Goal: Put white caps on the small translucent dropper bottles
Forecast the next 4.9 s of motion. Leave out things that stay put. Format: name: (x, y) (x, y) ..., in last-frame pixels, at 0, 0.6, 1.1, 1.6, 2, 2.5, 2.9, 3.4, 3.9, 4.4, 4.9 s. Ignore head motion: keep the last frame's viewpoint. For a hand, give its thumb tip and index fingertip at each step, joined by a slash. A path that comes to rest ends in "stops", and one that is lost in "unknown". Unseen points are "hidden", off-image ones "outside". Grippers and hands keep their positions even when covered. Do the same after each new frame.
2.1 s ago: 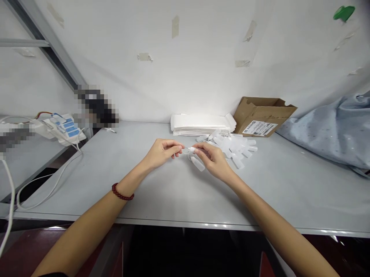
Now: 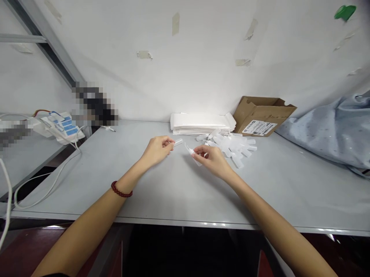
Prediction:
left hand: (173, 145)/(175, 146) (181, 147)/(183, 147) (183, 149)/(182, 152) (185, 152)/(183, 153) (185, 152)/(183, 153) (184, 154)/(183, 156) (185, 156)/(184, 157) (185, 158)/(185, 159) stops
right hand: (193, 155)/(192, 155) (196, 148)/(193, 153) (196, 148)/(195, 157) (194, 149)/(195, 159) (195, 150)/(196, 160) (194, 151)/(195, 160) (194, 151)/(195, 162) (193, 153)/(195, 163) stops

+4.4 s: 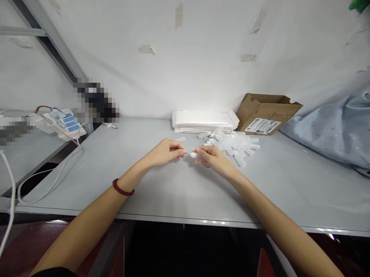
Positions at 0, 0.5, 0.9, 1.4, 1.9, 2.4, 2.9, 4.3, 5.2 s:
small translucent dropper bottle with white cap: (195, 155) (194, 157) (193, 158) (186, 148) (183, 155) (181, 157) stops
small translucent dropper bottle with white cap: hidden hidden hidden hidden hidden hidden (225, 144) (197, 150) (202, 146)
left hand: (188, 152)/(185, 158) (188, 154)/(185, 159) (187, 154)/(184, 159) (175, 142)/(173, 147) (175, 143)/(174, 145) (174, 141)/(173, 143) (199, 155)/(200, 156) (187, 138)/(188, 143) (181, 135)/(179, 133)
right hand: (195, 150)/(195, 158) (194, 151)/(194, 161) (193, 152)/(194, 164) (211, 138)/(212, 140) (222, 139)/(228, 136) (240, 128)/(237, 130) (222, 132)/(223, 136) (199, 153)/(196, 153) (204, 150)/(200, 146)

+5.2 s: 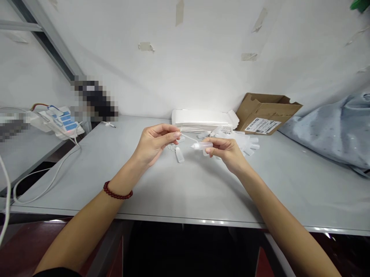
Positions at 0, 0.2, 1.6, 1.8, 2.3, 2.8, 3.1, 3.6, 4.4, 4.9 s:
left hand: (181, 135)/(179, 132) (181, 136)/(179, 134) (186, 140)/(187, 140) (186, 139)/(187, 140) (187, 139)/(187, 140) (187, 141)/(187, 144) (187, 143)/(187, 145) (189, 144)/(188, 145) (188, 144)/(188, 143) (188, 145)/(188, 146)

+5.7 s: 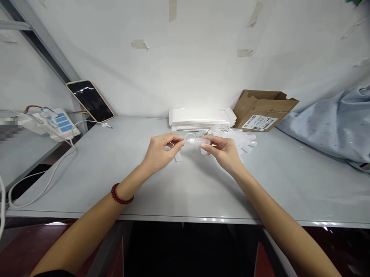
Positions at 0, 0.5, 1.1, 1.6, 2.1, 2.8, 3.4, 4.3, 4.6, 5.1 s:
small translucent dropper bottle with white cap: (200, 142) (188, 148) (188, 148) (189, 152) stops
small translucent dropper bottle with white cap: (203, 151) (203, 151) (203, 149) (204, 147) (210, 143) (200, 153) stops
left hand: (184, 142)/(186, 143) (180, 145)/(181, 149) (179, 143)/(178, 134) (182, 145)/(184, 137) (184, 146)/(186, 139) (186, 136)/(188, 137) (187, 139)/(187, 147) (188, 140)/(189, 146) stops
right hand: (201, 144)/(198, 141) (211, 137)/(209, 137) (198, 150)/(199, 152) (203, 150)/(205, 150) (206, 136)/(203, 137) (197, 147)/(191, 149) stops

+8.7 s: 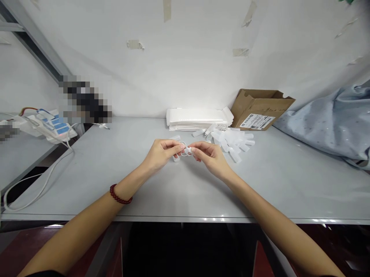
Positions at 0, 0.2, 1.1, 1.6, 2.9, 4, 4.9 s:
small translucent dropper bottle with white cap: (191, 151) (191, 151) (189, 147) (180, 154) (180, 154) (180, 154) hidden
small translucent dropper bottle with white cap: hidden hidden (198, 154) (201, 150) (201, 142) (199, 147) (200, 149)
left hand: (186, 146)/(184, 153) (186, 146)/(185, 153) (185, 142)/(184, 146) (174, 140)/(175, 138) (184, 141)/(184, 136) (186, 145)/(189, 148) (185, 150)/(190, 153)
right hand: (191, 148)/(188, 151) (191, 148)/(188, 151) (201, 137)/(193, 144) (202, 147)/(199, 144) (199, 141)/(195, 142) (197, 145)/(192, 147) (197, 148)/(193, 150)

